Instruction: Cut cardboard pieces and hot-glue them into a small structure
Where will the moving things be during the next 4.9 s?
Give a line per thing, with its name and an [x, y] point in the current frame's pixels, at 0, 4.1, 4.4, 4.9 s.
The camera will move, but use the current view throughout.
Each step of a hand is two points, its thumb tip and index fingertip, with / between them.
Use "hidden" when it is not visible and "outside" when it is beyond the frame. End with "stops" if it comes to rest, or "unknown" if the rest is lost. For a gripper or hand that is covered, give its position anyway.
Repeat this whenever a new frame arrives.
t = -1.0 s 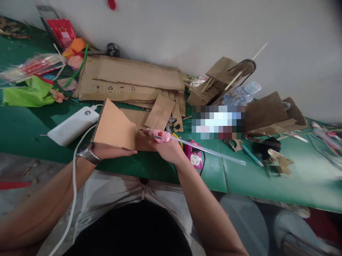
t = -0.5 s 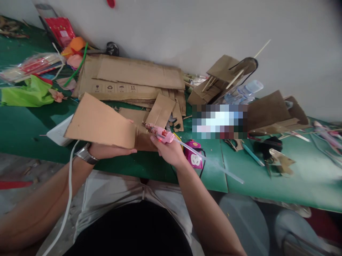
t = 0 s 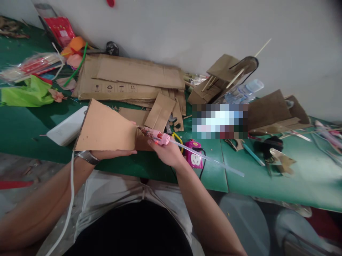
tapered cardboard panel: [105, 129] [110, 125] stops

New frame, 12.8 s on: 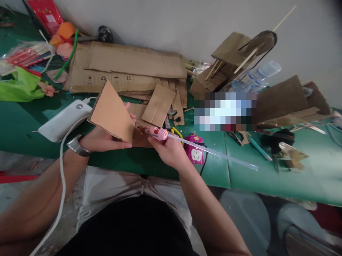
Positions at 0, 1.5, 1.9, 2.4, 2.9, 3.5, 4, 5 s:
pink hot glue gun: [156, 132] [152, 139] [152, 141] [152, 143] [151, 145] [152, 146] [152, 148] [152, 151]
left hand: [131, 146]/[129, 104] [130, 144]/[130, 108] [130, 143]/[130, 106] [130, 144]/[131, 108] [130, 143]/[131, 107] [129, 145]/[130, 108] [129, 145]/[133, 110] [129, 145]/[131, 107]
right hand: [149, 137]/[145, 132] [148, 143]/[148, 143] [148, 144]/[146, 142] [148, 146]/[148, 144] [146, 147]/[142, 143] [149, 146]/[140, 141] [152, 149]/[147, 150] [151, 150]/[137, 147]

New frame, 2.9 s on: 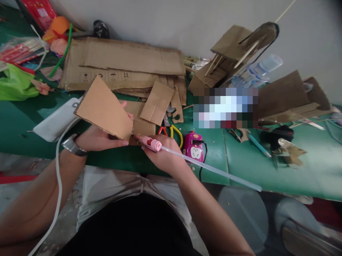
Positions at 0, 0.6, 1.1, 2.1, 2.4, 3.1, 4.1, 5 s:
pink hot glue gun: [150, 143] [151, 144] [151, 146] [151, 149] [151, 150] [151, 150] [152, 150] [152, 141]
right hand: [144, 145]/[141, 141] [148, 144]/[138, 139] [151, 147]/[146, 149] [150, 148]/[135, 145] [148, 149]/[135, 144] [147, 151]/[136, 147] [148, 150]/[138, 147] [148, 144]/[140, 138]

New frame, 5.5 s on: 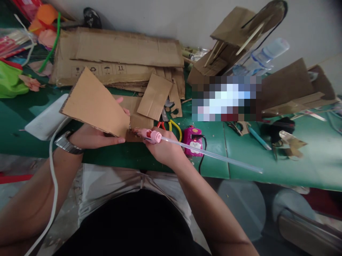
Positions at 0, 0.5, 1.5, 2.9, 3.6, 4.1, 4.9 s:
pink hot glue gun: [149, 135] [148, 130] [149, 127] [153, 126] [152, 125] [153, 125] [155, 126]
tapered cardboard panel: [95, 104] [94, 104] [96, 106] [105, 115] [112, 115] [102, 115] [120, 115]
left hand: [124, 140]/[123, 99] [124, 140]/[124, 101] [125, 140]/[125, 100] [128, 143]/[127, 102] [130, 143]/[130, 104] [125, 149]/[112, 86] [131, 144]/[132, 111]
right hand: [146, 139]/[144, 136] [145, 134]/[145, 134] [144, 130]/[144, 129] [145, 129]/[149, 131] [145, 129]/[150, 131] [146, 129]/[148, 129] [146, 129]/[146, 127]

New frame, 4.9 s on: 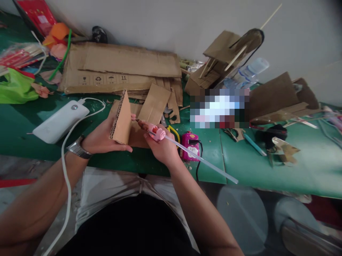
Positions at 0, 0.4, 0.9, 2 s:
right hand: [146, 134]/[146, 132] [149, 133]/[151, 134] [152, 132]/[155, 135] [152, 132]/[156, 135]

